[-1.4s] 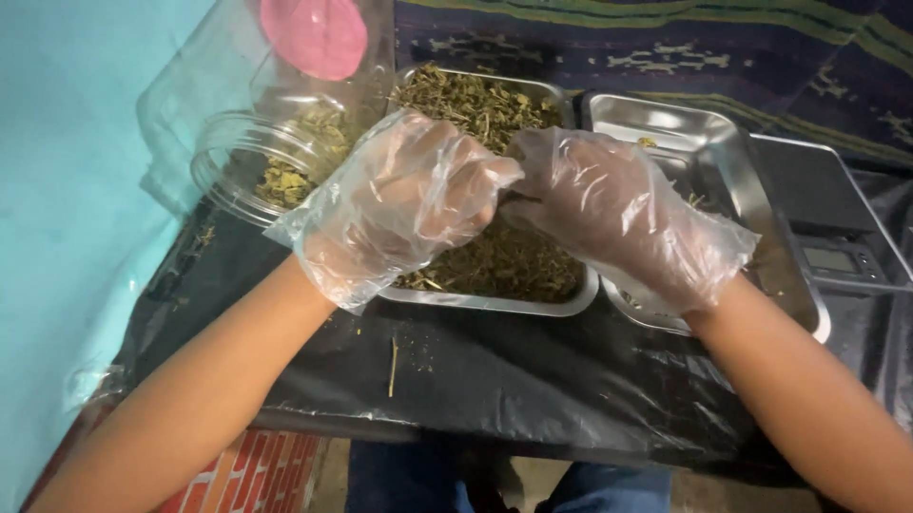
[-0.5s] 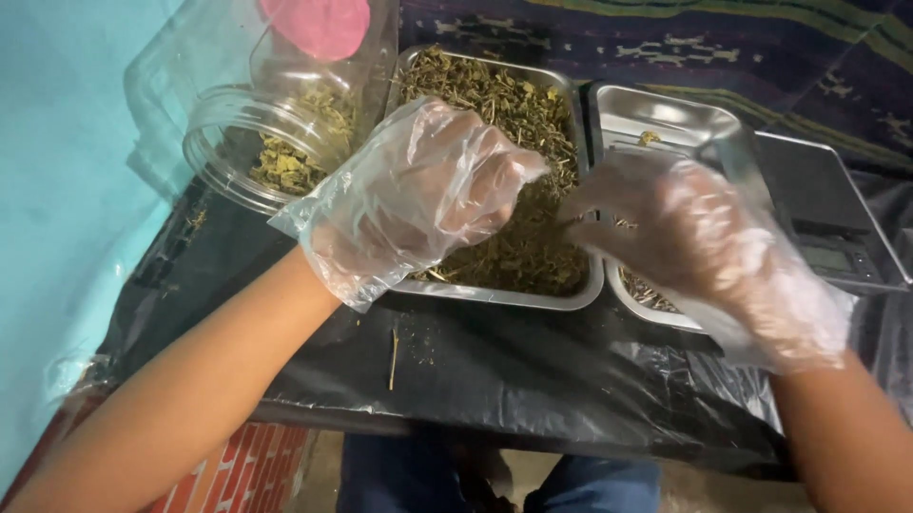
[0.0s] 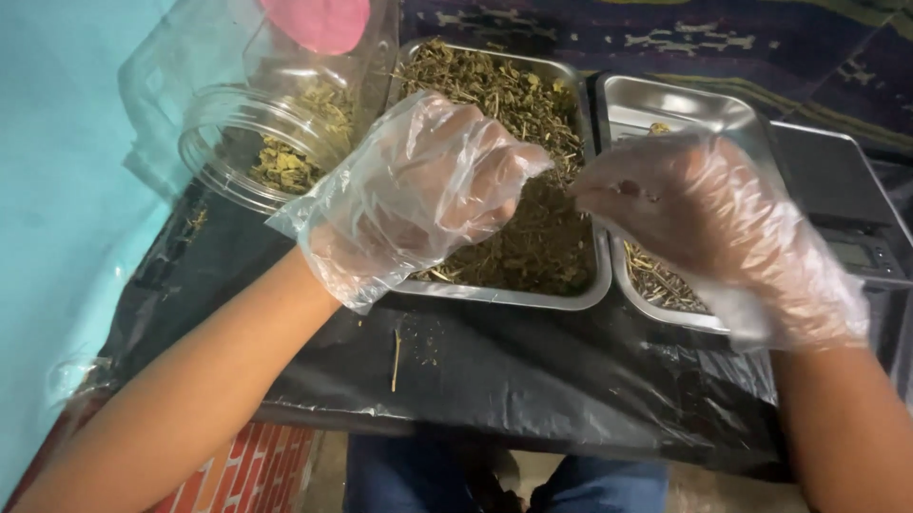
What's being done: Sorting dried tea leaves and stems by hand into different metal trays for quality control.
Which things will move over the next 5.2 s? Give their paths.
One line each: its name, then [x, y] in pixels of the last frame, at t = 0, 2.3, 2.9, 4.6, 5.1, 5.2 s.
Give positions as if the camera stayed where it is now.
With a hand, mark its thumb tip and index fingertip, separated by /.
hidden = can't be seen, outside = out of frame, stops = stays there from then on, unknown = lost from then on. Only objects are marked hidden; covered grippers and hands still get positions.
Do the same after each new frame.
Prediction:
left hand: [456, 102]/[435, 142] [446, 125]/[403, 155] [428, 100]/[403, 140] [411, 92]/[418, 123] [400, 81]/[422, 104] [403, 83]/[423, 107]
right hand: [577, 197]/[569, 197] [573, 153]/[598, 145] [563, 169]/[564, 158] [655, 155]/[653, 162] [558, 161]/[555, 167] [545, 158]/[553, 165]

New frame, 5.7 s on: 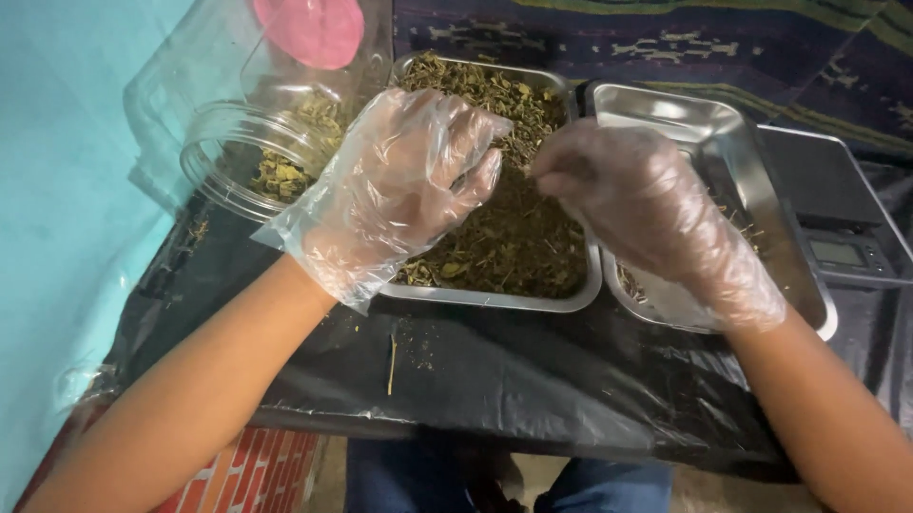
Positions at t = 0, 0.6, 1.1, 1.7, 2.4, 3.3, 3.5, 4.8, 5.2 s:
thin dried tea stem: [528, 171] [610, 148] hidden hidden hidden hidden hidden hidden hidden
left hand: [409, 92]/[431, 108] [427, 98]/[435, 128] [385, 87]/[420, 102] [393, 79]/[422, 99] [371, 92]/[385, 102] [399, 87]/[404, 119] [406, 93]/[398, 138] [301, 228]/[292, 223] [294, 213]/[305, 212]
right hand: [547, 170]/[544, 174] [632, 156]/[625, 141] [466, 221]/[445, 232] [545, 145]/[528, 142] [477, 202]/[488, 174] [539, 193]/[527, 184] [526, 212]/[521, 206] [542, 207]/[535, 182] [516, 209]/[511, 206]

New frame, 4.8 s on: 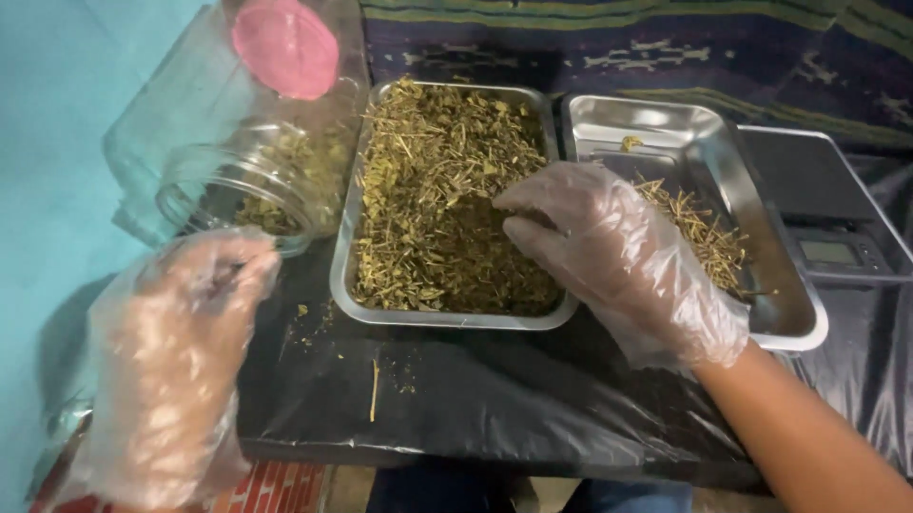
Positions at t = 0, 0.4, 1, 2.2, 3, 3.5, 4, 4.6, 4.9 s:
small dried tea leaf: hidden hidden hidden hidden [489, 213] [460, 221] hidden hidden hidden
left hand: [274, 262]/[264, 258] [267, 247]/[280, 245] [471, 212]/[494, 172] [274, 231]/[276, 227] [340, 230]/[434, 171] [416, 217]/[446, 195] [237, 228]/[236, 211] [439, 141]/[475, 114] [457, 164]/[471, 166]
right hand: [508, 226]/[502, 202] [481, 231]/[478, 227] [516, 201]/[518, 209] [477, 253]/[472, 239] [488, 237]/[493, 241] [532, 211]/[529, 201] [525, 219]/[543, 189] [526, 237]/[520, 189] [482, 301]/[470, 213]

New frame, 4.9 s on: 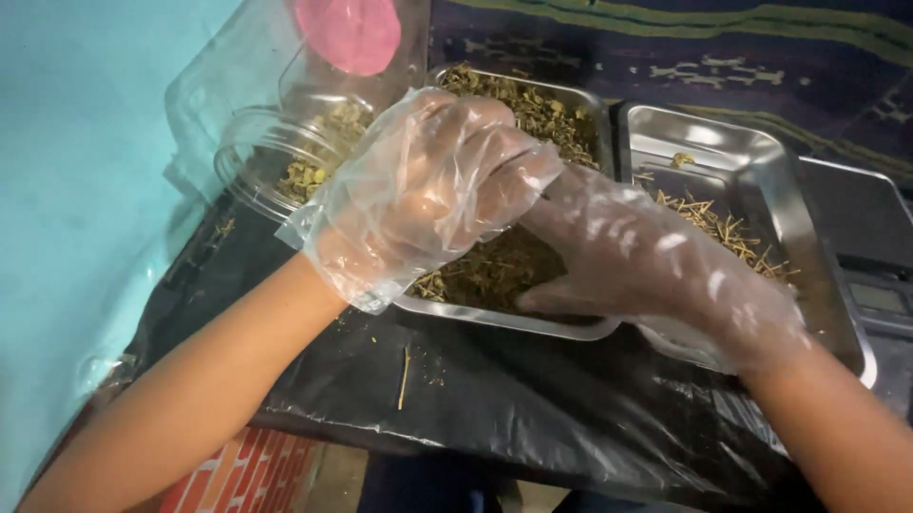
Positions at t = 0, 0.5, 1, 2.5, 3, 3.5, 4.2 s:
left hand: [525, 161]/[541, 164] [518, 162]/[522, 147] [518, 145]/[529, 157] [426, 136]/[467, 130] [421, 200]/[410, 167] [494, 146]/[517, 131] [414, 166]/[470, 136]
right hand: [518, 302]/[516, 211] [522, 210]/[502, 157] [598, 183]/[588, 178] [508, 230]/[503, 196] [635, 147]/[621, 152] [500, 235]/[499, 227] [478, 213]/[499, 232]

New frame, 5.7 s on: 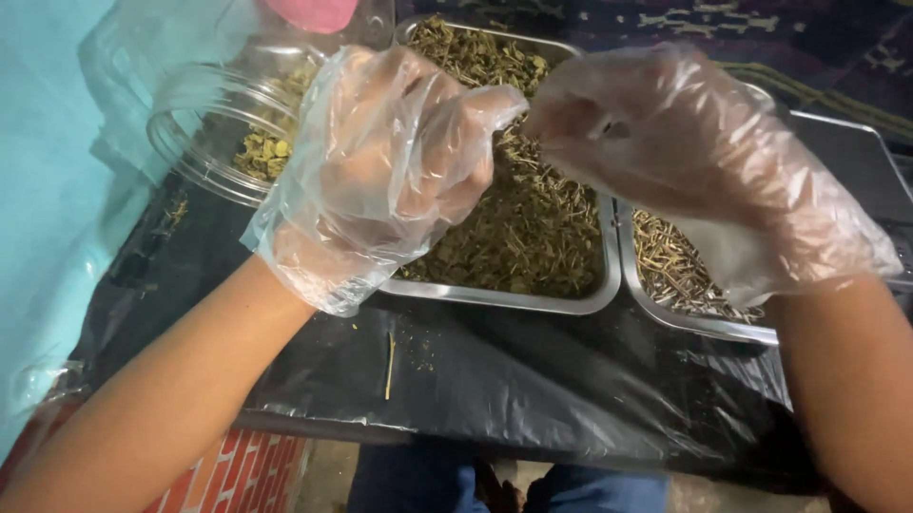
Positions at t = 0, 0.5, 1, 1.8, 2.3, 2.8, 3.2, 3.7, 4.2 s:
left hand: [422, 80]/[404, 126] [366, 93]/[356, 143] [468, 114]/[387, 136] [462, 152]/[453, 94] [430, 112]/[385, 141] [418, 80]/[425, 127] [430, 100]/[444, 110] [416, 167]/[384, 157] [421, 146]/[397, 145]
right hand: [554, 134]/[544, 154] [523, 187]/[517, 140] [528, 174]/[535, 178] [523, 171]/[525, 157] [536, 150]/[533, 151] [644, 141]/[647, 148] [535, 179]/[535, 191] [647, 148]/[648, 153] [532, 194]/[526, 164]

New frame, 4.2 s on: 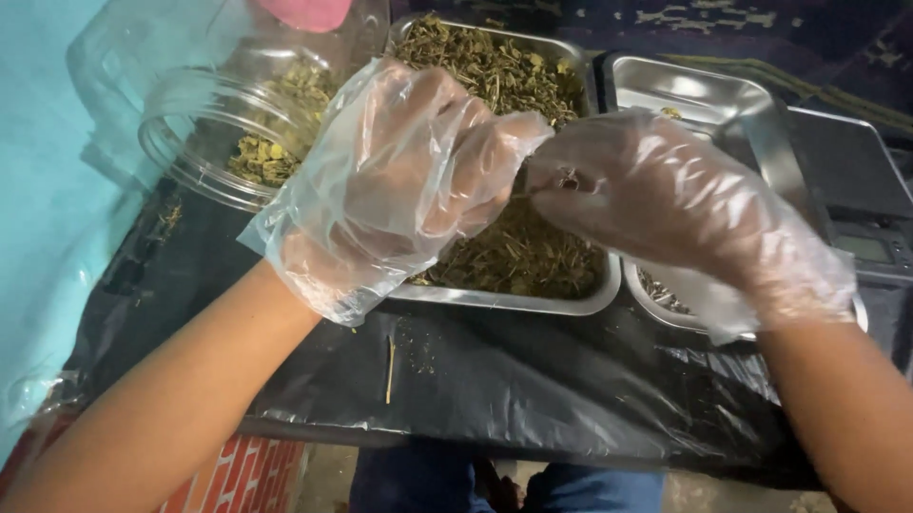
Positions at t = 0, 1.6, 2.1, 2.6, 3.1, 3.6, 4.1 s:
left hand: [426, 152]/[400, 151] [500, 115]/[418, 81] [366, 96]/[366, 137] [461, 127]/[473, 122] [411, 164]/[396, 171] [404, 61]/[395, 110] [417, 88]/[459, 109]
right hand: [534, 195]/[527, 164] [547, 234]/[517, 147] [552, 164]/[521, 159] [506, 155]/[532, 174] [443, 177]/[424, 150] [614, 151]/[594, 150] [625, 174]/[629, 155]

